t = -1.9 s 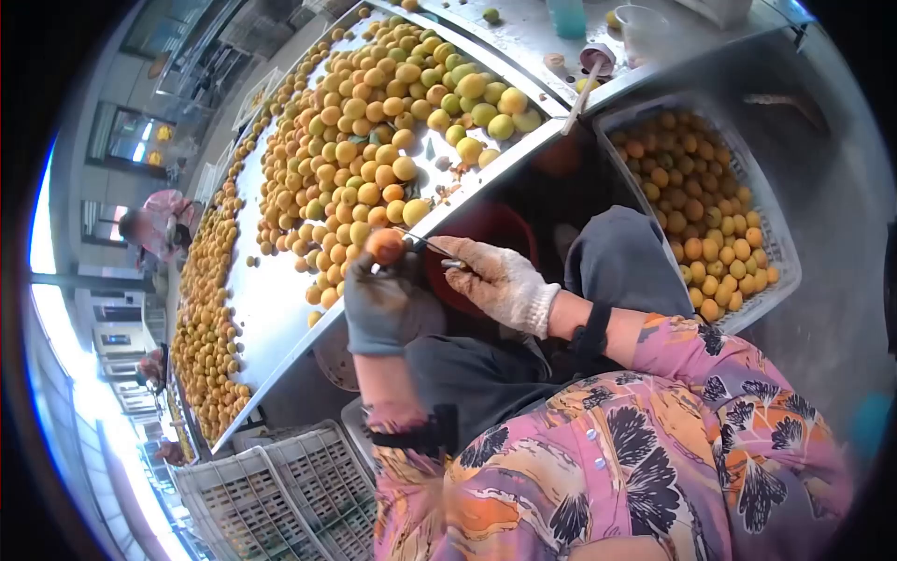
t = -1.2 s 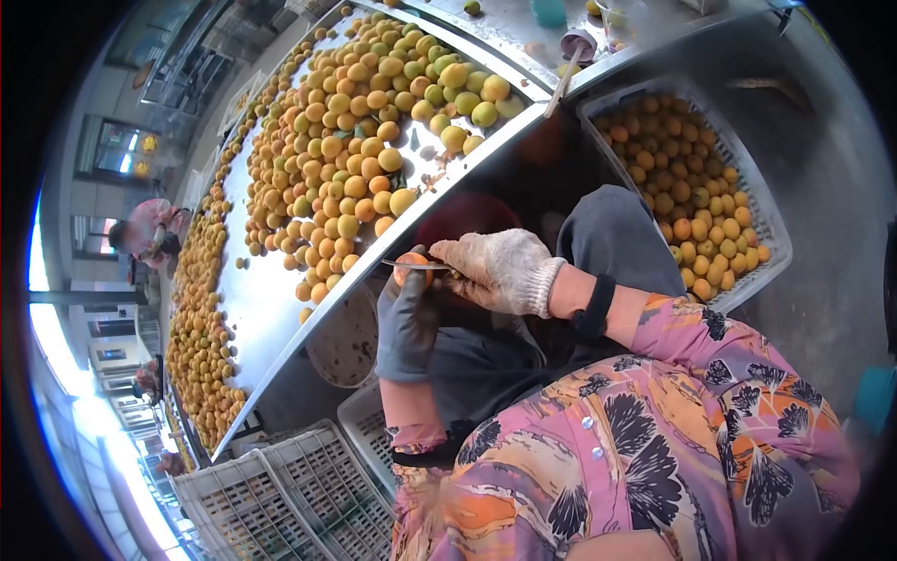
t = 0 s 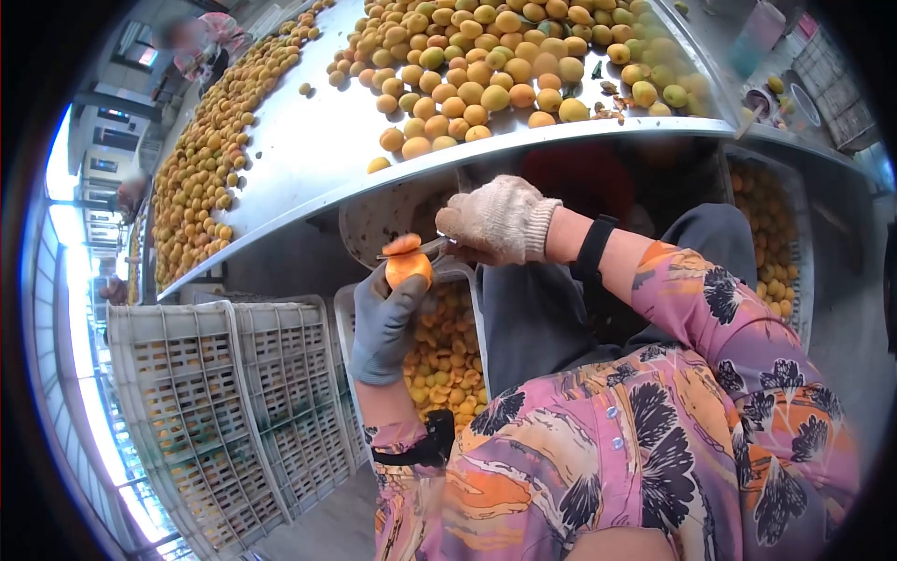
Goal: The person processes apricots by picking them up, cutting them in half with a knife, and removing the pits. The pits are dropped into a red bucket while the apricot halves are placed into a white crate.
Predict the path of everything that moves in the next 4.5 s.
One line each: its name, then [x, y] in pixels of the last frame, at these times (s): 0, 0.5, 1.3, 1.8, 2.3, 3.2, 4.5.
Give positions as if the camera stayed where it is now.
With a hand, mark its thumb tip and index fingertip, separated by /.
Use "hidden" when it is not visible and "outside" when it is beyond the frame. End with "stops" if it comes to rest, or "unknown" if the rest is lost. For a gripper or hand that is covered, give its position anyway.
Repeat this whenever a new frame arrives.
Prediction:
red-handled knife: [437, 244] [427, 199] [487, 235] [428, 264] [415, 214] [433, 274] [446, 269]
blemished orange apricot: [408, 266] [385, 251] [442, 221] [401, 270] [355, 293] [398, 308] [415, 319]
left hand: [418, 281]/[428, 259] [406, 255]/[377, 220] [451, 229]/[414, 179] [423, 286]/[397, 241] [370, 305]/[347, 259] [384, 336]/[404, 273] [407, 352]/[425, 280]
right hand: [466, 242]/[458, 227] [440, 218]/[455, 210] [503, 248]/[516, 237] [479, 274]/[476, 252] [445, 243]/[449, 226] [459, 278]/[458, 259] [476, 261]/[470, 248]

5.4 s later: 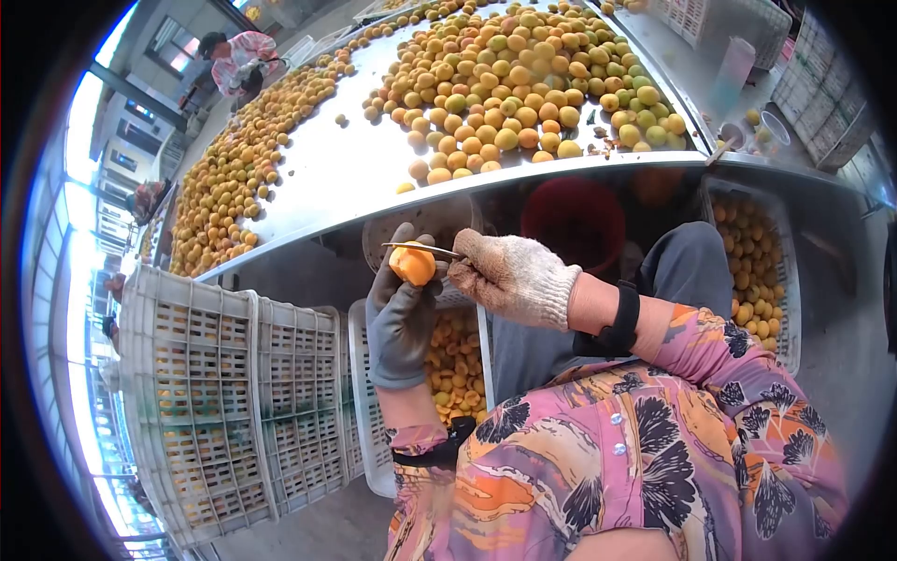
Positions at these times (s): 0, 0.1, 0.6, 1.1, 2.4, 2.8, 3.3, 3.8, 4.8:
red-handled knife: [442, 251] [441, 258] [433, 300] [436, 269] [435, 283] [410, 270] [441, 289] [446, 253] [447, 304]
blemished orange apricot: [412, 264] [411, 266] [407, 269] [396, 264] [404, 273] [435, 268] [441, 286] [435, 282] [397, 290]
orange apricot half: hidden hidden hidden hidden hidden hidden hidden [442, 249] [406, 265]
left hand: [412, 280]/[405, 233] [411, 284]/[405, 234] [440, 274]/[410, 214] [417, 277]/[395, 226] [383, 256]/[410, 241] [453, 264]/[448, 242] [449, 299]/[448, 262] [445, 304]/[431, 253] [402, 300]/[409, 283]
right hand: [454, 274]/[469, 264] [462, 281]/[472, 270] [443, 316]/[452, 294] [445, 289]/[456, 269] [465, 295]/[465, 272] [463, 283]/[448, 254] [471, 294]/[455, 286] [458, 309]/[457, 302] [415, 269]/[417, 279]

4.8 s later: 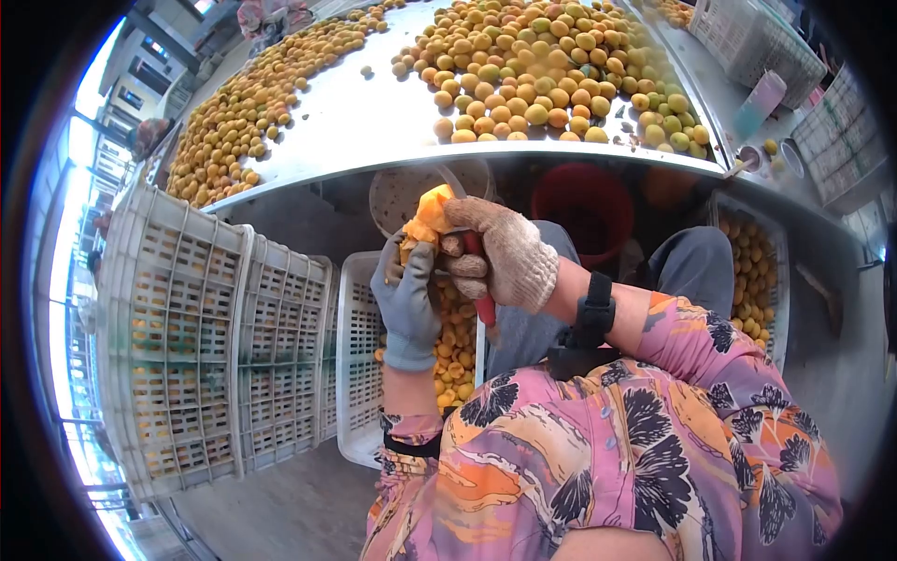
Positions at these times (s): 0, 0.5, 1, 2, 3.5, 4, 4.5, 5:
red-handled knife: [474, 252] [467, 254] [510, 214] [691, 185] [694, 208] [698, 207] [706, 188] [696, 194]
blemished orange apricot: [421, 231] [383, 253] [401, 244] [595, 172] hidden [678, 179] [629, 169] [603, 152]
orange apricot half: [437, 205] [434, 211] [490, 169] [691, 141] [689, 168] [692, 167] [691, 160] [677, 164]
left hand: [424, 243]/[432, 228] [363, 238]/[395, 229] [369, 217]/[393, 205] [597, 148]/[599, 151] [834, 323]/[792, 214] [687, 212]/[663, 119] [611, 193]/[623, 120] [608, 177]/[589, 127]
right hand: [447, 210]/[445, 223] [440, 215]/[439, 232] [499, 166]/[484, 183] [698, 142]/[690, 150] [693, 169]/[689, 176] [692, 167]/[692, 178] [697, 165]/[679, 159] [685, 177]/[668, 169]

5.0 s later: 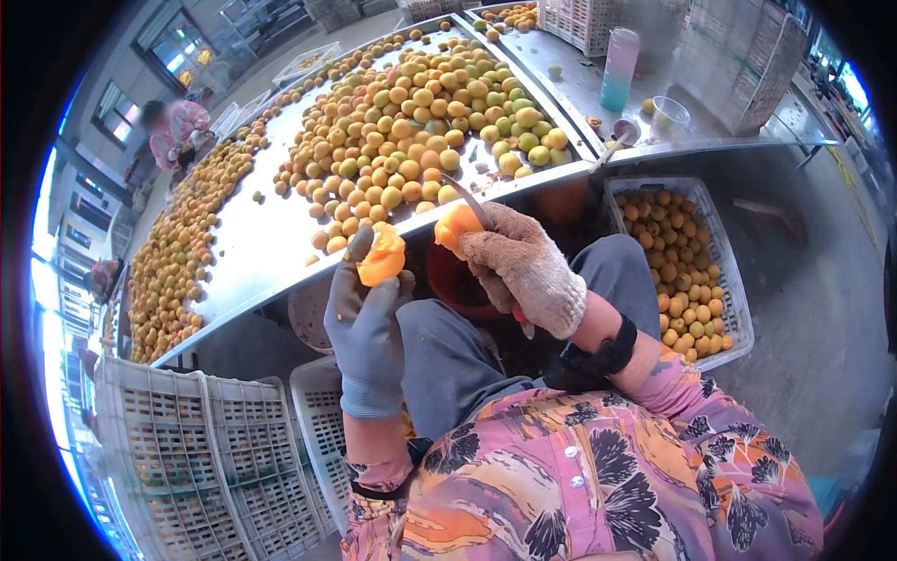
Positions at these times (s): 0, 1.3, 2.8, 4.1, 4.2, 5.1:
red-handled knife: [493, 245] [488, 267] [469, 276] [513, 255] stops
orange apricot half: [458, 227] [449, 242] [430, 255] hidden hidden hidden
left hand: [387, 280]/[367, 235] [387, 299]/[381, 250] [329, 357]/[309, 337] outside/[683, 517] outside/[678, 533] [596, 540]/[648, 497]
right hand: [468, 239]/[455, 235] [458, 233]/[457, 252] [447, 252]/[442, 263] [493, 243]/[498, 260] [495, 248]/[493, 260] [494, 249]/[489, 248]

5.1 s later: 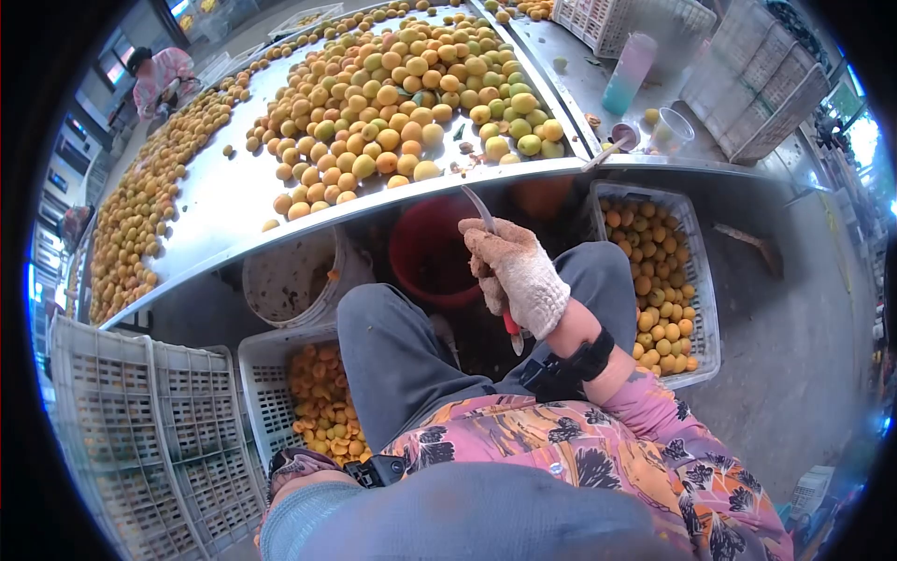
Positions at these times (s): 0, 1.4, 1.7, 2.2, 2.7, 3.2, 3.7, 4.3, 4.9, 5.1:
red-handled knife: [495, 252] [466, 282] [455, 288] [455, 287] [512, 251] [570, 203] [579, 144] [479, 119] [462, 128] [457, 128]
small orange apricot: hidden hidden hidden hidden hidden hidden hidden [399, 140] [443, 138] [436, 148]
left hand: outside [268, 389]/[275, 388] [286, 407]/[284, 406] [364, 469]/[362, 472] [355, 449]/[353, 442] [248, 297]/[249, 284] [399, 152]/[380, 144] [405, 134]/[395, 141] [435, 130]/[450, 125] [445, 150]/[433, 133]
right hand: [471, 237]/[464, 235] [436, 246]/[435, 243] [421, 251]/[421, 251] [431, 243]/[432, 236] [517, 204]/[513, 207] [585, 157]/[571, 172] [569, 143]/[562, 139] [470, 126]/[470, 116] [467, 157]/[470, 118] [465, 154]/[470, 119]

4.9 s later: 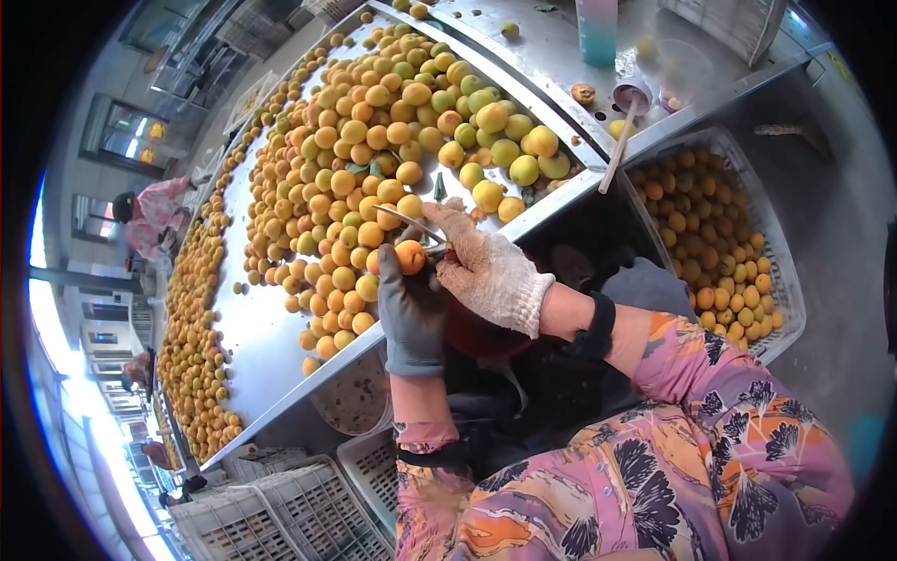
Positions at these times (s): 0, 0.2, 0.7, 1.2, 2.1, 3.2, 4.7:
red-handled knife: [425, 231] [419, 232] [409, 241] [422, 250] [406, 273] [416, 266] [444, 252]
small orange apricot: [409, 257] [413, 254] [419, 264] [422, 273] [392, 273] [398, 261] [445, 257]
left hand: [395, 256]/[409, 231] [423, 252]/[402, 234] [401, 257]/[401, 244] [395, 263]/[422, 267] [375, 267]/[362, 251] [371, 262]/[391, 229] [434, 278]/[431, 259]
right hand: [447, 267]/[427, 210] [444, 265]/[429, 208] [434, 268]/[424, 210] [434, 282]/[426, 239] [422, 297]/[423, 234] [420, 290]/[425, 241] [454, 293]/[447, 292]

